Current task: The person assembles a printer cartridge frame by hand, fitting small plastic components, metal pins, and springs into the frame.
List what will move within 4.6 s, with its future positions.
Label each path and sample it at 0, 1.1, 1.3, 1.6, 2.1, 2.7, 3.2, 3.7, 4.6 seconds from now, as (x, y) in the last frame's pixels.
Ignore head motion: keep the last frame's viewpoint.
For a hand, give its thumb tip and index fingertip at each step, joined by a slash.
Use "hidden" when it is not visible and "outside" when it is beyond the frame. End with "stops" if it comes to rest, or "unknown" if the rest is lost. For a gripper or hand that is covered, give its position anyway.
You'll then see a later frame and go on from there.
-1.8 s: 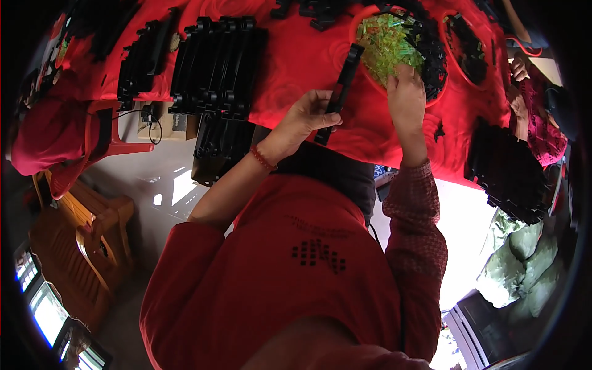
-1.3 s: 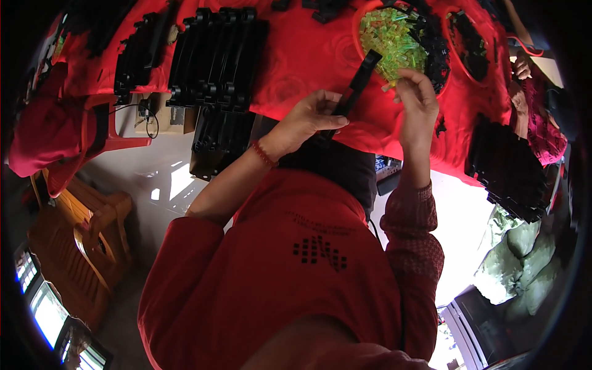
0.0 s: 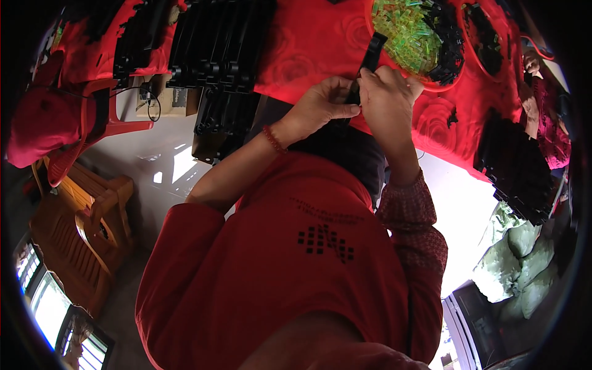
left hand: (358, 109)/(359, 89) (358, 109)/(361, 85) (358, 110)/(362, 86) (357, 110)/(361, 84) (356, 115)/(362, 72) (360, 108)/(365, 73) (360, 116)/(365, 78) (357, 126)/(365, 84) (345, 106)/(348, 85)
right hand: (363, 82)/(364, 74) (365, 80)/(368, 75) (365, 82)/(367, 77) (366, 82)/(379, 69) (356, 84)/(363, 79) (380, 82)/(367, 77) (372, 89)/(368, 83) (359, 96)/(365, 96) (465, 65)/(467, 69)

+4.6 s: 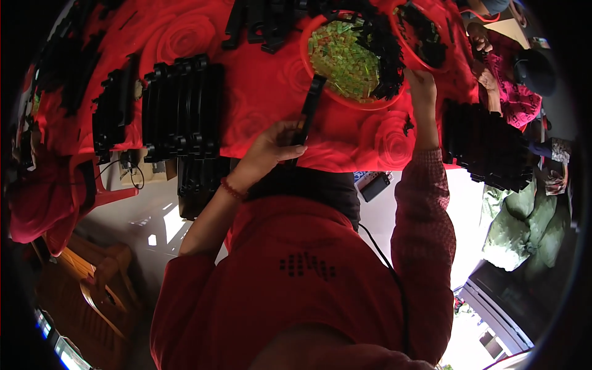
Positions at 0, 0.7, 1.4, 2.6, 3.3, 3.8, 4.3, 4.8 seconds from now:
long black plastic frame: (304, 122) (304, 127) (298, 136) (294, 150) (296, 133) stops
small thin black strip: hidden hidden (340, 114) hidden (327, 128) (317, 135) (316, 136) (333, 128)
left hand: (302, 148)/(301, 127) (305, 149)/(305, 128) (299, 155)/(296, 137) (294, 161)/(288, 140) (290, 134)/(289, 124) (305, 138)/(315, 135) (305, 141)/(310, 136) (272, 122)/(272, 112)
right hand: (408, 68)/(411, 71) (413, 74)/(410, 74) (349, 105)/(344, 103) (312, 155)/(308, 149) (337, 122)/(331, 116) (329, 132)/(323, 123) (330, 130)/(324, 123) (334, 122)/(331, 123)

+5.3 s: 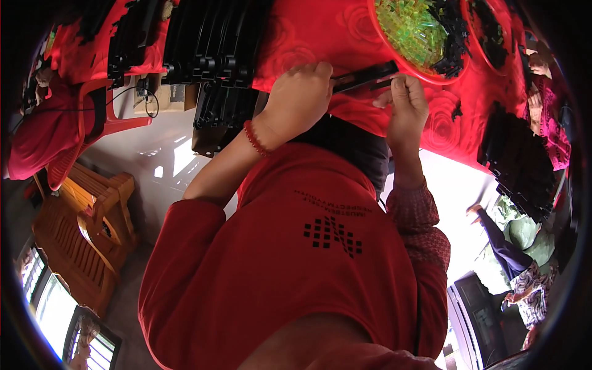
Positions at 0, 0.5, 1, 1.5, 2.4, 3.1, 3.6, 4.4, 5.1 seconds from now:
long black plastic frame: (344, 82) (346, 90) (351, 94) (349, 97) (353, 95) (355, 100) (355, 103) (344, 110) (345, 100)
small amber translucent piece: (344, 80) (348, 86) hidden hidden (355, 91) (358, 94) hidden hidden hidden
small thin black strip: (381, 85) (374, 93) (364, 102) (351, 103) (396, 83) (366, 97) (359, 101) (348, 105) hidden
left hand: (328, 84)/(323, 79) (340, 97)/(346, 82) (345, 110)/(345, 94) (340, 113)/(342, 102) (339, 93)/(358, 93) (338, 92)/(359, 96) (340, 96)/(359, 100) (336, 102)/(351, 113) (353, 103)/(344, 110)
right hand: (399, 80)/(391, 80) (394, 87)/(389, 85) (382, 91)/(378, 90) (361, 95)/(361, 95) (411, 80)/(412, 79) (382, 87)/(384, 87) (374, 87)/(378, 91) (357, 92)/(362, 89) (357, 93)/(361, 92)

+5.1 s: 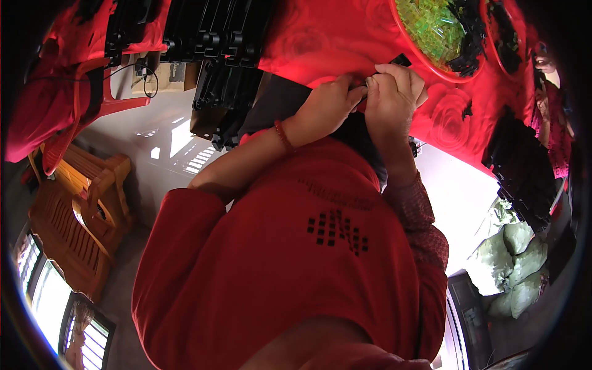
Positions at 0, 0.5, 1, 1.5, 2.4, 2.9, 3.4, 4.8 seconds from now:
left hand: (364, 90)/(353, 97) (363, 91)/(352, 91) (362, 87)/(356, 92) (364, 89)/(365, 93) (371, 79)/(360, 86) (360, 81)/(362, 82) (374, 89)/(364, 91) (362, 76)/(358, 72)
right hand: (370, 81)/(374, 80) (403, 81)/(417, 66) (385, 81)/(407, 59) (378, 87)/(402, 75) (406, 73)/(409, 66) (410, 78)/(413, 66) (410, 99)/(421, 86) (405, 94)/(412, 82)

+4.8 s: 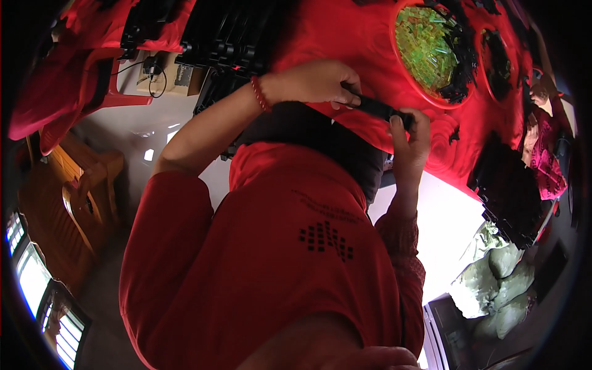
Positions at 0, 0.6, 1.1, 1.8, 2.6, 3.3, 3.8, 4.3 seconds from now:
long black plastic frame: (356, 100) (379, 70) (369, 61) (379, 96) (373, 100) (371, 108) (368, 109) (363, 111)
left hand: (357, 100)/(354, 96) (380, 80)/(375, 81) (371, 65)/(373, 55) (381, 97)/(384, 90) (382, 101)/(377, 104) (367, 108)/(378, 99) (368, 111)/(371, 100) (367, 107)/(363, 93)
right hand: (395, 119)/(403, 107) (413, 110)/(421, 107) (382, 112)/(386, 91) (435, 92)/(439, 68) (424, 95)/(424, 80) (426, 91)/(420, 76) (423, 100)/(422, 80) (408, 105)/(419, 86)

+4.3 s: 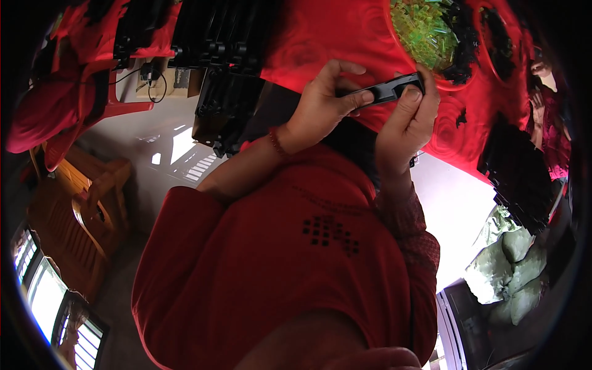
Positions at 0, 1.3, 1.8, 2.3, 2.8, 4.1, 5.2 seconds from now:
long black plastic frame: (364, 97) (359, 68) (360, 67) (358, 68) (358, 67) (345, 66) (359, 78)
small yellow-green translucent piece: hidden hidden hidden (382, 70) (381, 73) (362, 53) (383, 80)
left hand: (368, 93)/(363, 78) (356, 76)/(369, 58) (339, 77)/(358, 69) (343, 78)/(355, 68) (341, 78)/(357, 68) (337, 93)/(334, 77) (354, 88)/(353, 66)
right hand: (410, 88)/(420, 68) (426, 39)/(433, 39) (431, 28)/(437, 37) (387, 72)/(390, 64) (381, 76)/(384, 69) (372, 55)/(373, 48) (382, 84)/(387, 77)

